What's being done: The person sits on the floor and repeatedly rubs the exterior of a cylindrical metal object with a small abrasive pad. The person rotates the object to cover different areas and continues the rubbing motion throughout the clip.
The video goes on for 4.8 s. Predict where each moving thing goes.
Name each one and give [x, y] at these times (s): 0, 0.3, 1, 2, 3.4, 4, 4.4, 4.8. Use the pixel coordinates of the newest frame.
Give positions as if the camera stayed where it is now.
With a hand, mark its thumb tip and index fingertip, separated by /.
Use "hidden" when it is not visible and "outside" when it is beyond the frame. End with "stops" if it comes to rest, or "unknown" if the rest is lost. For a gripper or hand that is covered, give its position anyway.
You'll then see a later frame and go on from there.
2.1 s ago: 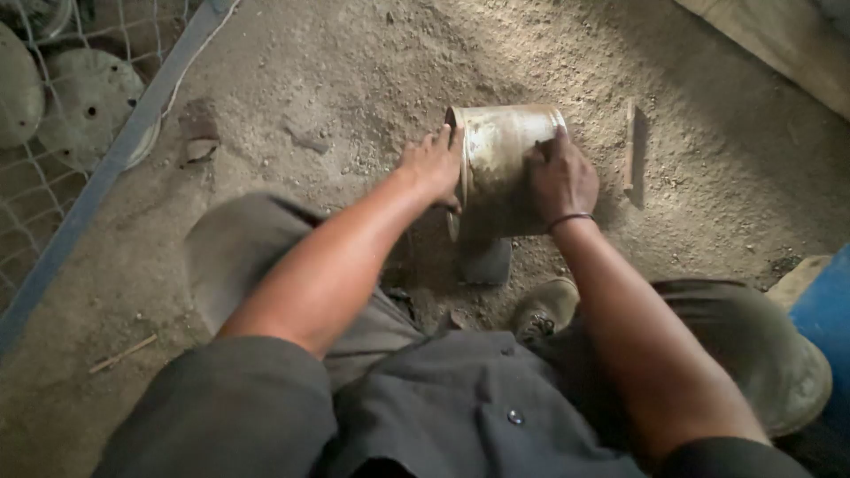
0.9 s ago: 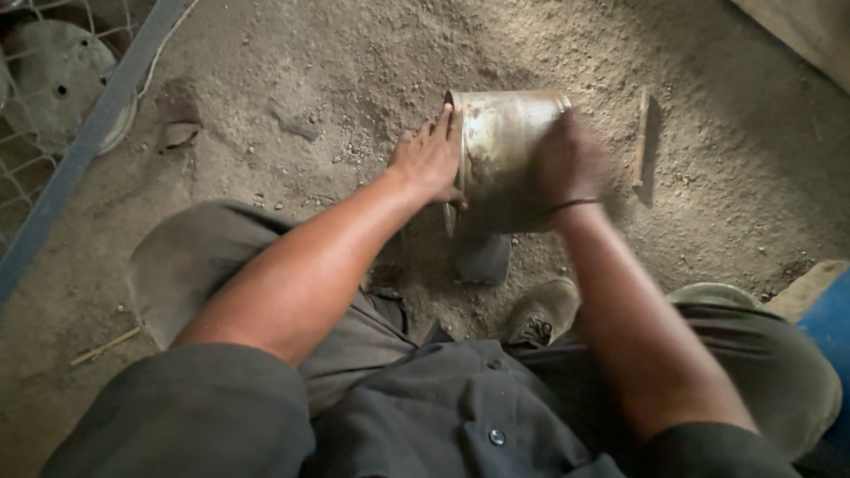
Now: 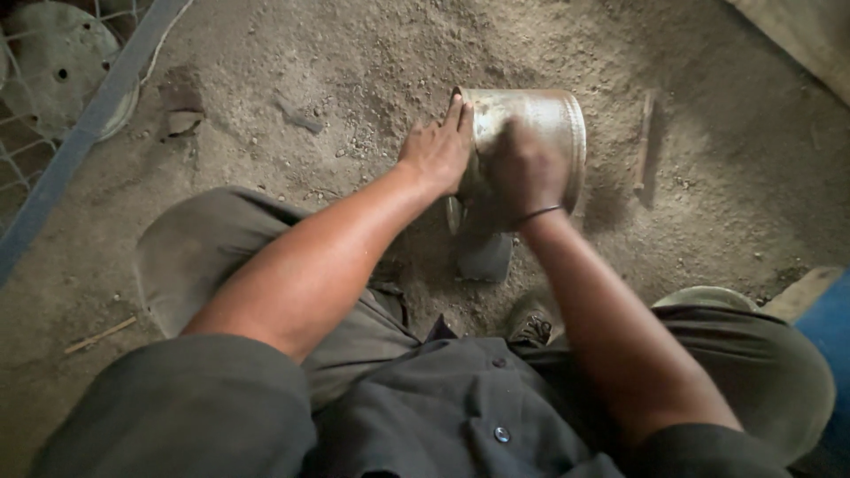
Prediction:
small dark abrasive pad: [495, 149] [494, 150] [490, 155] [475, 158] hidden hidden hidden hidden
left hand: [442, 174]/[466, 97] [463, 189]/[466, 100] [446, 161]/[466, 93] [448, 166]/[469, 95] [468, 206]/[467, 108] [455, 176]/[468, 104] [460, 189]/[468, 103] [468, 203]/[468, 111]
right hand: [506, 129]/[507, 132] [566, 117]/[566, 131] [497, 138]/[501, 143] [492, 149]/[488, 138] [576, 128]/[575, 132] [532, 128]/[532, 127] [568, 121]/[569, 123] [586, 122]/[586, 126]

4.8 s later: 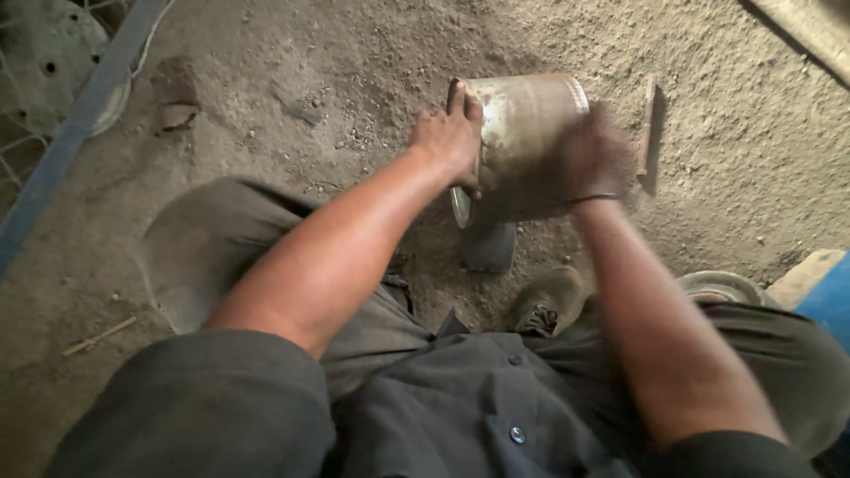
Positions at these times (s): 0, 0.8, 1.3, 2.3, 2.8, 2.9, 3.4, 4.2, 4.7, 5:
small dark abrasive pad: hidden [493, 146] hidden hidden hidden hidden [496, 158] [589, 142] [590, 139] [501, 154]
left hand: [471, 193]/[468, 99] [457, 159]/[471, 88] [462, 161]/[475, 84] [469, 194]/[467, 95] [470, 188]/[471, 91] [470, 183]/[471, 89] [456, 161]/[470, 86] [472, 193]/[469, 94] [474, 198]/[470, 91] [456, 159]/[476, 77]
right hand: [589, 108]/[589, 112] [499, 129]/[498, 132] [526, 130]/[524, 128] [534, 132]/[533, 134] [558, 130]/[561, 126] [521, 136]/[522, 132] [508, 146]/[506, 142] [593, 120]/[598, 129] [594, 120]/[596, 129] [515, 139]/[517, 148]

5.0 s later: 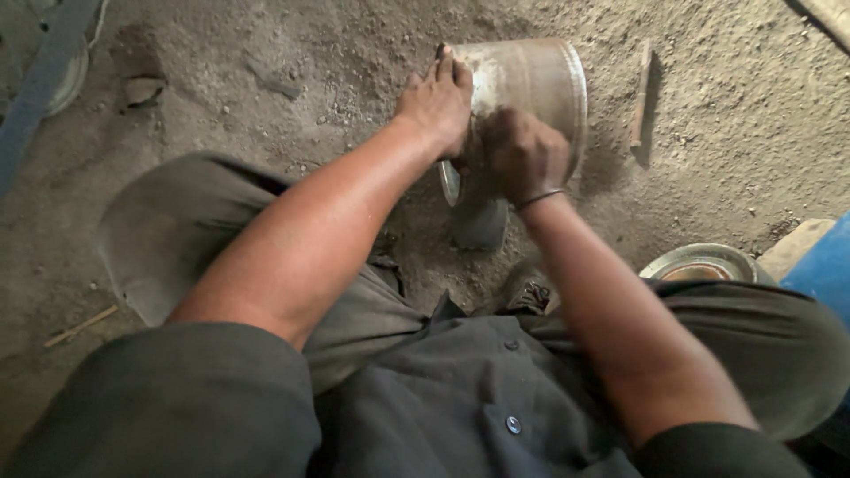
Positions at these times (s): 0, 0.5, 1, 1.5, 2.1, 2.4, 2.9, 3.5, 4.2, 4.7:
small dark abrasive pad: [491, 127] [474, 131] [476, 131] [489, 128] hidden hidden hidden [496, 125] hidden hidden
left hand: [445, 134]/[464, 44] [448, 130]/[457, 48] [447, 136]/[454, 61] [448, 135]/[456, 60] [451, 133]/[460, 52] [461, 167]/[456, 63] [457, 160]/[456, 59] [448, 117]/[463, 48] [442, 140]/[454, 62] [440, 131]/[454, 63]
right hand: [506, 111]/[508, 120] [475, 125]/[483, 129] [483, 122]/[487, 127] [503, 113]/[501, 120] [492, 121]/[502, 126] [560, 93]/[558, 108] [570, 94]/[575, 101] [518, 104]/[517, 113] [505, 112]/[508, 121] [495, 115]/[500, 118]

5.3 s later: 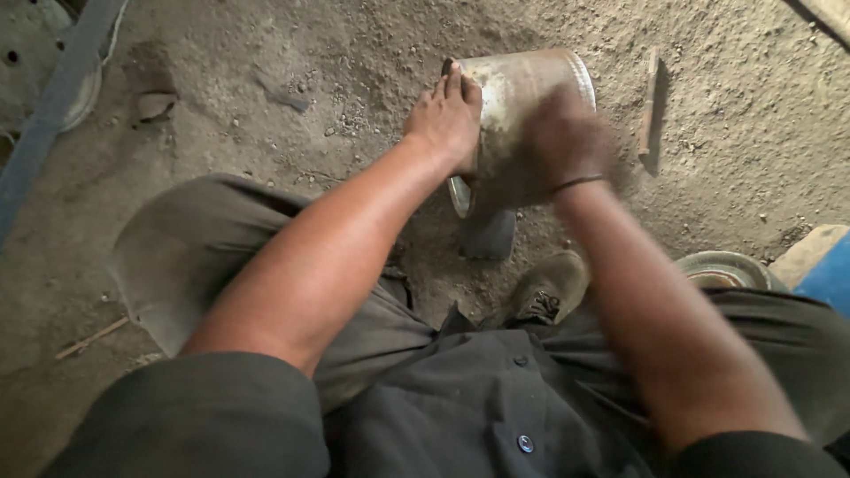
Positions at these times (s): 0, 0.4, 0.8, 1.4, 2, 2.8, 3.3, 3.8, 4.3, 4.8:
small dark abrasive pad: hidden hidden [488, 107] [484, 98] hidden hidden hidden hidden hidden [584, 95]
left hand: [457, 134]/[466, 68] [450, 148]/[463, 71] [455, 144]/[464, 67] [453, 152]/[467, 73] [463, 159]/[462, 70] [466, 175]/[461, 77] [461, 158]/[467, 71] [456, 144]/[470, 65] [468, 182]/[463, 75] [473, 181]/[465, 74]
right hand: [556, 97]/[561, 105] [516, 97]/[522, 102] [498, 91]/[499, 89] [483, 78]/[491, 83] [533, 78]/[536, 85] [542, 69]/[555, 80] [538, 73]/[541, 76] [560, 77]/[564, 81] [571, 83]/[578, 91] [585, 74]/[593, 83]

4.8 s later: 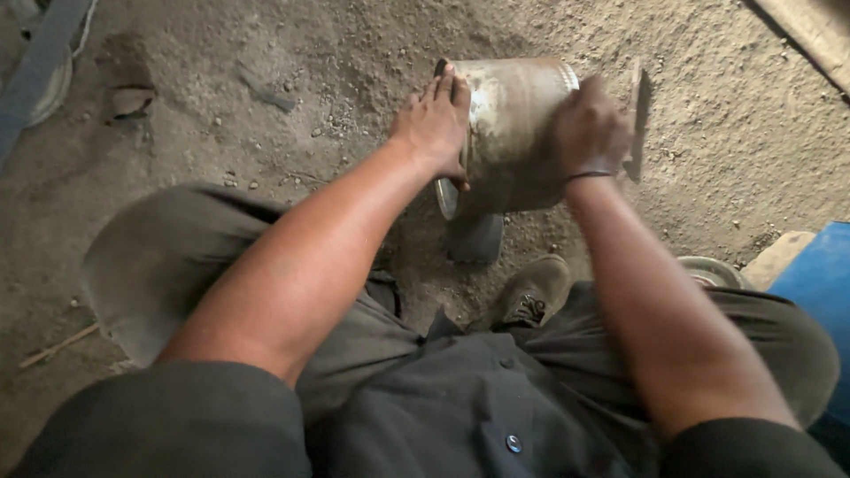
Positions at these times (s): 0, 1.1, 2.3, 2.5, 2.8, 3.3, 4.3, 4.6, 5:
small dark abrasive pad: [571, 102] hidden hidden [597, 79] [577, 99] [574, 100] [568, 101] [577, 102] [479, 102]
left hand: [462, 186]/[455, 78] [455, 179]/[453, 77] [463, 189]/[454, 71] [460, 186]/[455, 70] [465, 191]/[456, 72] [449, 160]/[456, 67] [463, 192]/[454, 70] [465, 192]/[458, 72] [451, 160]/[454, 66]
right hand: [572, 82]/[579, 91] [559, 78]/[561, 87] [574, 78]/[574, 84] [594, 73]/[597, 84] [569, 99]/[584, 107] [525, 86]/[532, 103] [565, 92]/[575, 106] [565, 97]/[581, 118] [486, 92]/[493, 106]

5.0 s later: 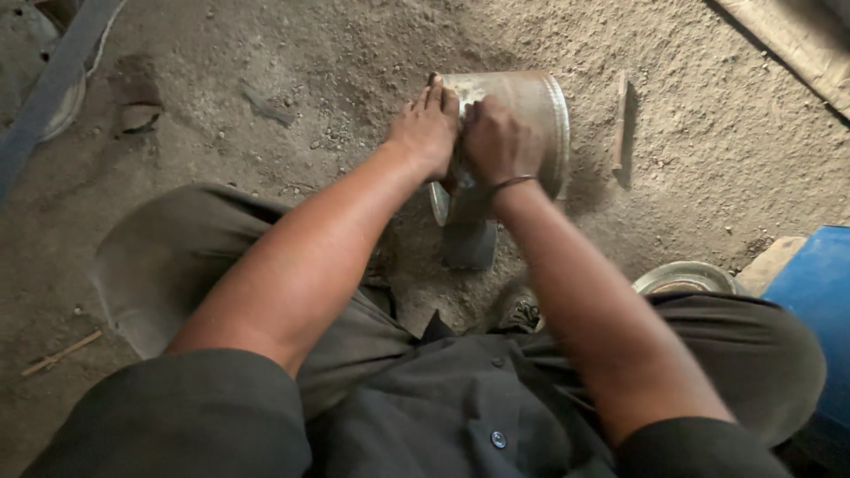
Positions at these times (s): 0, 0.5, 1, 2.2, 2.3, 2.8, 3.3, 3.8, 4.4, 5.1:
small dark abrasive pad: [471, 114] [464, 114] [481, 118] [463, 122] [525, 123] [502, 122] [483, 131] [476, 129] [506, 135] [569, 123]
left hand: [446, 170]/[447, 80] [450, 177]/[449, 82] [451, 186]/[448, 86] [454, 192]/[445, 83] [456, 196]/[443, 87] [453, 191]/[443, 88] [454, 186]/[441, 87] [450, 187]/[442, 82] [453, 191]/[442, 88] [452, 198]/[444, 85]
right hand: [478, 104]/[485, 117] [473, 101]/[479, 115] [493, 102]/[498, 116] [472, 114]/[474, 119] [532, 105]/[535, 125] [508, 111]/[515, 128] [492, 120]/[499, 136] [484, 116]/[488, 137] [520, 118]/[525, 130] [569, 105]/[568, 128]

